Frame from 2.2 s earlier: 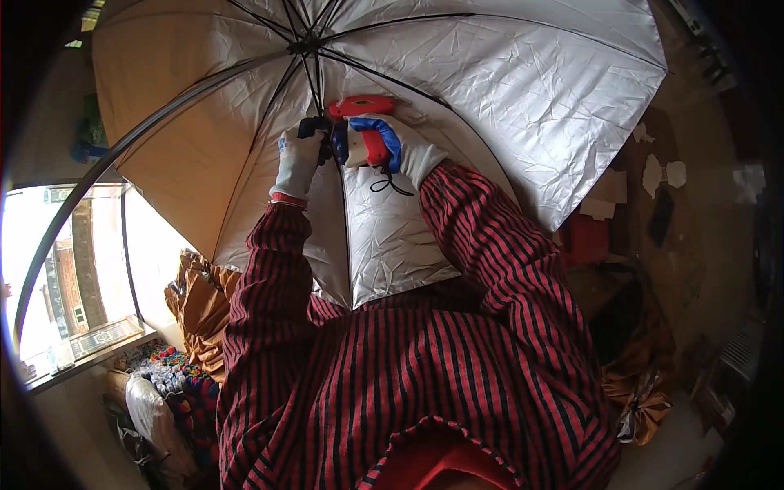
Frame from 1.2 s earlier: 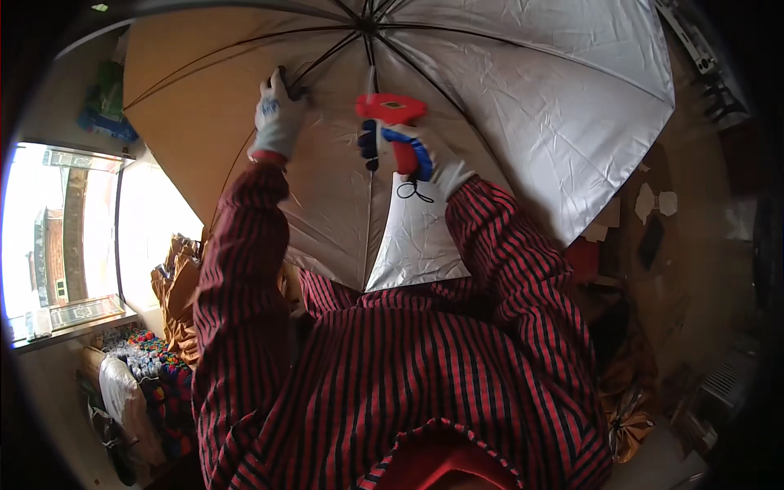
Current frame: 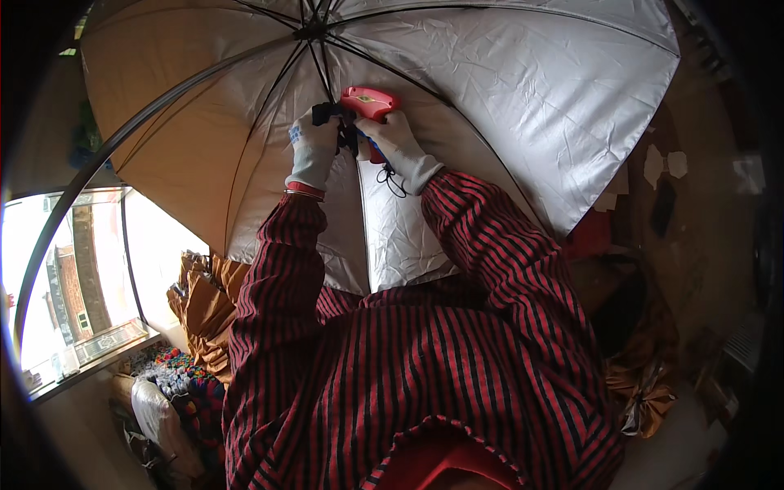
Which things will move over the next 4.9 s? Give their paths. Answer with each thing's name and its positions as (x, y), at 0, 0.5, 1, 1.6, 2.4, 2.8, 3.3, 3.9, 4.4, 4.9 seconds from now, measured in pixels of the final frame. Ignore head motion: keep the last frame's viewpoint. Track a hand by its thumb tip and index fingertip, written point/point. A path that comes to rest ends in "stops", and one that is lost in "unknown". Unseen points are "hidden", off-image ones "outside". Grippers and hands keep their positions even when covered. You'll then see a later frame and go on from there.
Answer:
open silver-lined umbrella: (312, 32) (316, 31) (305, 38) (302, 17) (286, 25) (301, 12) (303, 46) (308, 44) (299, 51) (299, 55)
left hand: (336, 114)/(336, 111) (334, 115)/(337, 113) (329, 118)/(332, 116) (298, 103)/(297, 95) (340, 130)/(323, 120) (327, 121)/(313, 109) (337, 152)/(325, 143) (335, 126)/(331, 120) (326, 130)/(326, 125) (325, 133)/(329, 129)
right hand: (360, 119)/(360, 120) (375, 112)/(361, 117) (360, 106)/(352, 110) (361, 110)/(345, 116) (375, 125)/(365, 119) (364, 133)/(355, 132) (365, 129)/(363, 129) (353, 130)/(352, 133) (364, 121)/(354, 122) (357, 118)/(351, 125)

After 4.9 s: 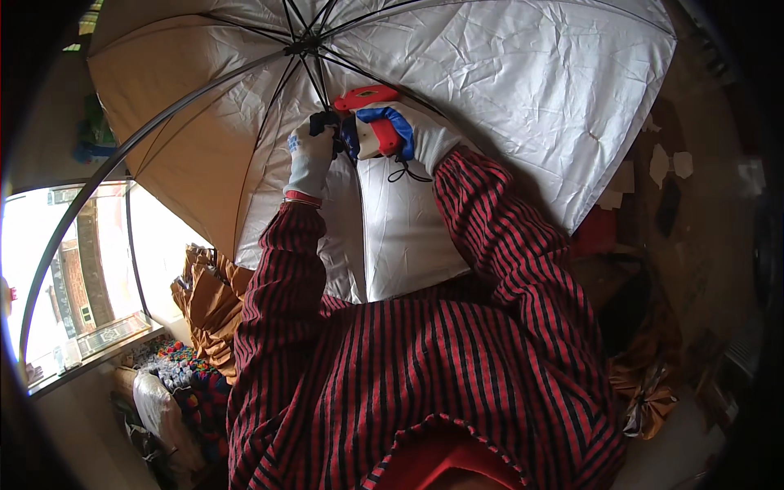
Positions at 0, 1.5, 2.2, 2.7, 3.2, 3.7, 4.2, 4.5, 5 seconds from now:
open silver-lined umbrella: (305, 47) (331, 16) (326, 16) (321, 21) (318, 27) (323, 32) (312, 39) stops
red tagging gun: (371, 109) (384, 94) (377, 95) (385, 94) (382, 96) (380, 97) (374, 104) stops
left hand: (331, 124)/(334, 121) (271, 80)/(264, 70) (342, 102)/(338, 101) (334, 104)/(337, 104) (335, 108)/(337, 109) (343, 108)/(344, 107) (337, 116)/(342, 116) stops
right hand: (364, 109)/(358, 116) (371, 98)/(369, 97) (362, 106)/(361, 107) (375, 101)/(368, 102) (374, 99)/(363, 100) (361, 104)/(358, 107) stops

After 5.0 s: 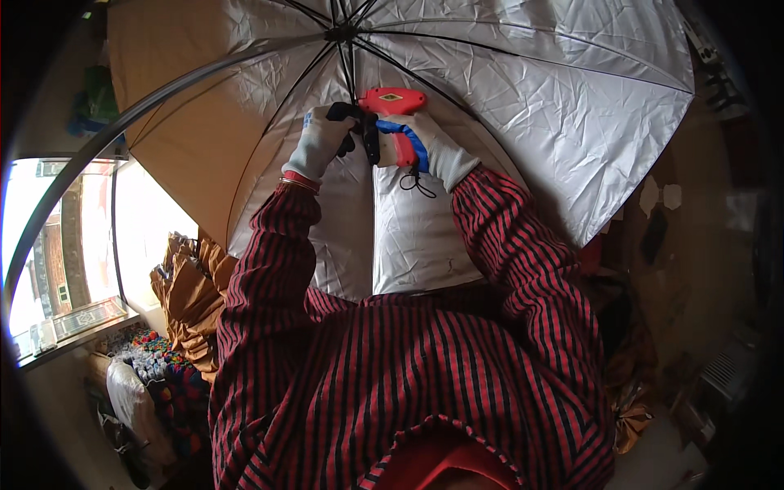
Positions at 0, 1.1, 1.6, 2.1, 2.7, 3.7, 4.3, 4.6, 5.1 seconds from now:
open silver-lined umbrella: (342, 34) (339, 35) (338, 30) (331, 23) (331, 23) (349, 25) (347, 24) (351, 21) (354, 21)
red tagging gun: (396, 113) (407, 107) (414, 102) (416, 101) (410, 112) (387, 101) (389, 101) (395, 101) (397, 100)
left hand: (356, 118)/(360, 118) (345, 104)/(342, 104) (350, 130)/(342, 122) (342, 116)/(327, 93) (236, 109)/(214, 111) (357, 107)/(353, 101) (352, 106)/(349, 101) (354, 103)/(349, 99) (346, 105)/(348, 103)
right hand: (383, 117)/(378, 116) (397, 116)/(388, 111) (403, 109)/(389, 103) (405, 110)/(385, 104) (397, 117)/(388, 116) (372, 101)/(372, 104) (373, 101)/(372, 105) (382, 99)/(377, 98) (382, 104)/(370, 105)

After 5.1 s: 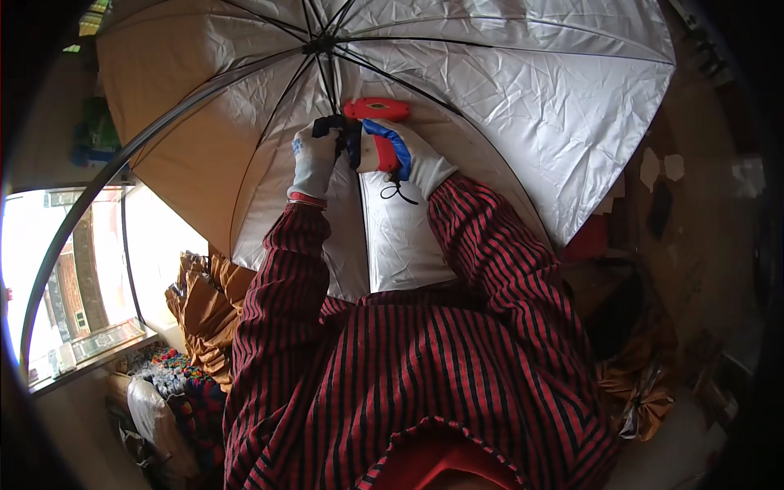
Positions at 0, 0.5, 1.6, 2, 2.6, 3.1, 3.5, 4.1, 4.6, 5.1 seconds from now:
open silver-lined umbrella: (321, 45) (322, 48) (313, 52) (313, 30) (305, 45) (332, 48) (334, 45) (343, 48) (344, 48) (337, 50)
red tagging gun: (379, 120) (378, 118) (400, 146) (380, 189) (369, 183) (442, 114) (391, 144) (384, 134) (386, 138) (391, 133)
left hand: (328, 133)/(330, 130) (334, 133)/(336, 128) (336, 135)/(330, 130) (313, 138)/(300, 129) (332, 155)/(311, 138) (358, 156)/(342, 144) (343, 151)/(334, 145) (348, 136)/(345, 134) (349, 136)/(345, 135) (343, 138)/(341, 138)
right hand: (363, 127)/(352, 128) (351, 136)/(346, 134) (386, 149)/(376, 159) (379, 208)/(365, 208) (367, 206)/(358, 189) (420, 121)/(426, 109) (381, 153)/(379, 146) (371, 134)/(370, 141) (373, 141)/(369, 148) (388, 135)/(375, 135)

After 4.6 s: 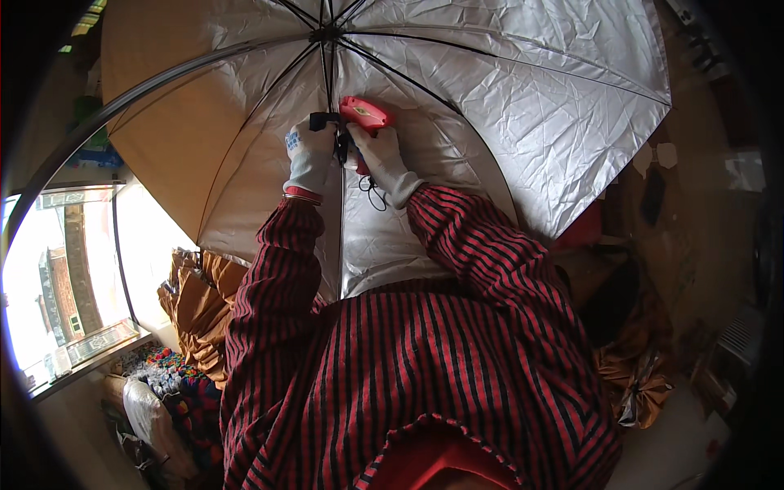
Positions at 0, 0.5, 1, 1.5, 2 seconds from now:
red tagging gun: (366, 121) (370, 115) (366, 115) (362, 113) (405, 168)
right hand: (352, 123)/(349, 131) (366, 117)/(355, 117) (357, 105)/(340, 117) (344, 109)/(335, 121) (403, 165)/(395, 171)

